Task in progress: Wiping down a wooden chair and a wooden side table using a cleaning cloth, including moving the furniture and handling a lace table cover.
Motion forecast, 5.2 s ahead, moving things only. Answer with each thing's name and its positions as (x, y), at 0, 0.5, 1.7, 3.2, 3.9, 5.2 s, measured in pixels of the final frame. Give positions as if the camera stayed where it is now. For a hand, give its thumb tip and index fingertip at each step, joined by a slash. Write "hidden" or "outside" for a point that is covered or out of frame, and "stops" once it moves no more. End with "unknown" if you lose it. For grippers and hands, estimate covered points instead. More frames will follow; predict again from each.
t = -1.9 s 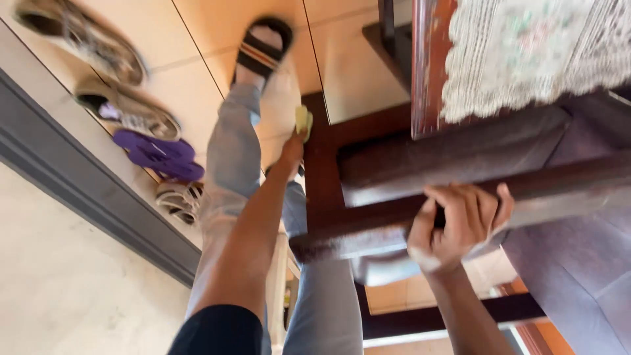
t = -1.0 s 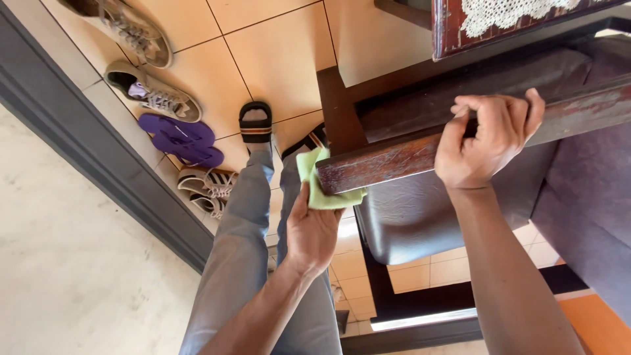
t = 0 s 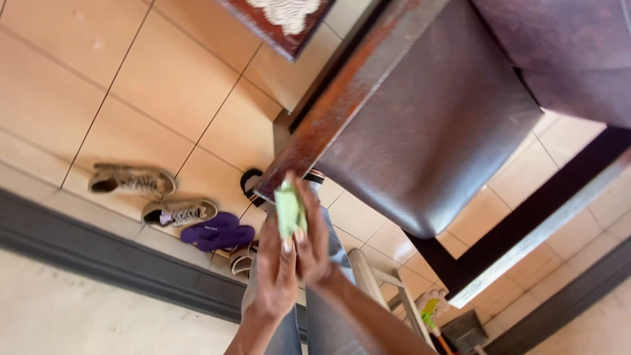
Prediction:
light green cleaning cloth: (290, 209) (460, 235) hidden (612, 197) outside outside
dark brown leather wooden armchair: (434, 133) (434, 133) (460, 109) (527, 92) (595, 51) outside
left hand: (274, 233)/(279, 204) (346, 147)/(323, 109) (328, 85)/(296, 103) outside outside outside
right hand: (307, 228)/(307, 191) (458, 225)/(465, 225) (538, 252)/(512, 255) (620, 175)/(591, 185) outside outside

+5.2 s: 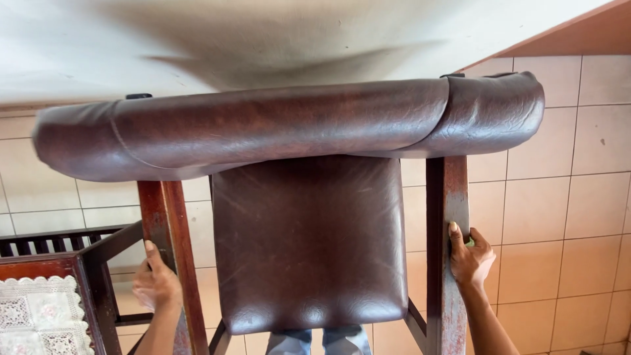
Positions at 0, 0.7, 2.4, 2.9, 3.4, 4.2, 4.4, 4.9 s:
light green cleaning cloth: (470, 242) (473, 236) hidden hidden outside outside outside outside
left hand: (148, 244)/(159, 276) (155, 233)/(158, 266) outside unknown

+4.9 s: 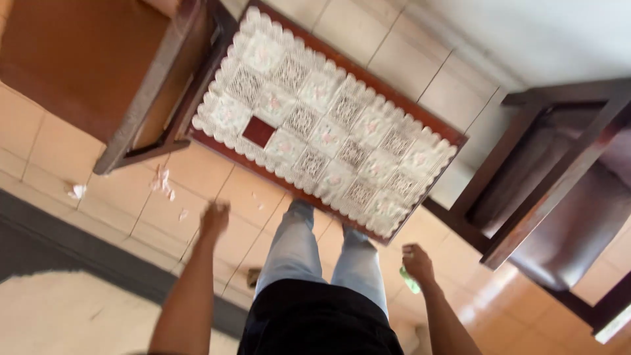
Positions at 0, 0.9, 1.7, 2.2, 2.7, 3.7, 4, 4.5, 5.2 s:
light green cleaning cloth: (409, 280) (382, 228) (377, 221) (358, 243) (362, 267) (571, 278) (472, 253) (465, 260) (500, 287)
white lace table cover: (323, 128) (321, 134) (325, 134) (322, 140) (363, 188) (613, 236) (506, 214) (502, 216) (503, 208)
left hand: (231, 203)/(217, 203) (225, 112)/(197, 98) (279, 118)/(250, 112) (266, 135)/(258, 135) (352, 243)/(355, 233) (382, 270)/(368, 253) (299, 293)/(288, 292) (312, 311)/(308, 303) (413, 294)/(400, 278)
right hand: (406, 256)/(404, 248) (388, 212)/(417, 212) (383, 198)/(388, 201) (357, 218)/(361, 206) (369, 221)/(365, 214) (616, 275)/(602, 260) (499, 238)/(486, 237) (479, 238)/(468, 241) (523, 296)/(498, 257)

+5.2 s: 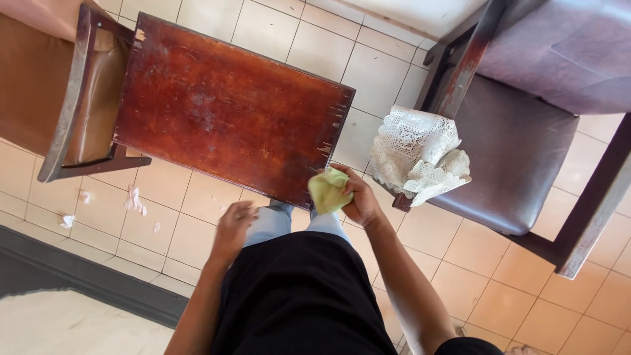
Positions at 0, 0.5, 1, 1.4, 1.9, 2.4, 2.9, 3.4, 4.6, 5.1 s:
light green cleaning cloth: (329, 189) (290, 213) (258, 242) (160, 263) (172, 227) (189, 158) (168, 98) hidden hidden (214, 52)
left hand: (250, 209)/(252, 204) (282, 211)/(280, 202) (247, 235)/(251, 229) (149, 257)/(150, 255) (107, 240)/(117, 241) (119, 188)/(121, 191) (111, 105)/(106, 94) (96, 98)/(110, 102) (113, 98)/(114, 102) (117, 97)/(116, 104)
right hand: (344, 190)/(329, 165) (300, 210)/(298, 197) (251, 239)/(256, 226) (157, 269)/(169, 266) (171, 226)/(179, 221) (194, 152)/(197, 154) (157, 114)/(158, 96) unknown

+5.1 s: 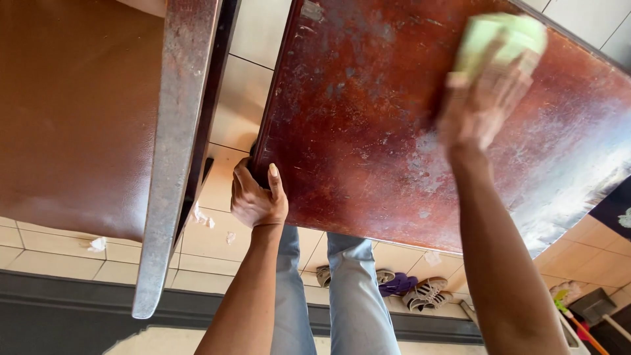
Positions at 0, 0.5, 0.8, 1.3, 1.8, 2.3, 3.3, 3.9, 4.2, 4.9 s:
light green cleaning cloth: (501, 47) (463, 45) (564, 96) (562, 116) (600, 112) outside (559, 265) (476, 234) (469, 241) (468, 271)
left hand: (273, 163)/(248, 160) (280, 160)/(253, 164) (278, 165)/(247, 163) (522, 122)/(519, 88) (534, 120)/(527, 81) (539, 120)/(528, 80) (527, 119)/(520, 80) (517, 118)/(514, 84) (512, 114)/(512, 83) (503, 101)/(503, 71)
right hand: (460, 71)/(507, 34) (427, 75)/(462, 26) (509, 114)/(554, 82) (533, 142)/(564, 104) (578, 134)/(608, 102) outside (559, 247)/(557, 264) (462, 236)/(478, 231) (457, 248)/(473, 237) (480, 276)/(465, 261)

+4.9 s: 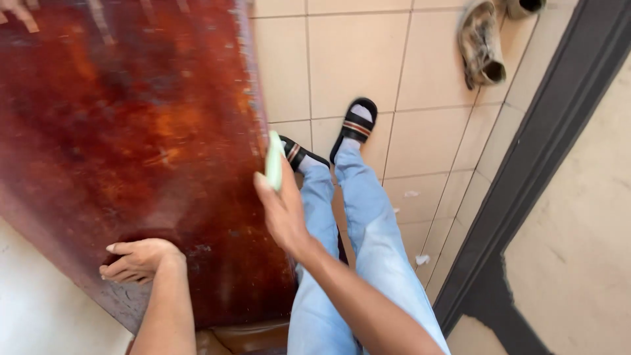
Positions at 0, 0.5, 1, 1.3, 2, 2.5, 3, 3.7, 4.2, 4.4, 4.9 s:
light green cleaning cloth: (274, 161) (302, 221) (273, 43) (299, 194) outside outside outside outside outside outside outside
left hand: (108, 251)/(99, 270) (126, 73)/(100, 73) (144, 55)/(95, 63) (147, 45)/(97, 61) (160, 24)/(100, 44) (170, 20)/(98, 26) outside/(102, 6) outside/(112, 6) outside outside outside
right hand: (258, 177)/(271, 144) (303, 218)/(299, 227) (307, 53)/(262, 47) (305, 175)/(287, 191) (278, 2)/(269, 1) outside outside outside outside outside outside

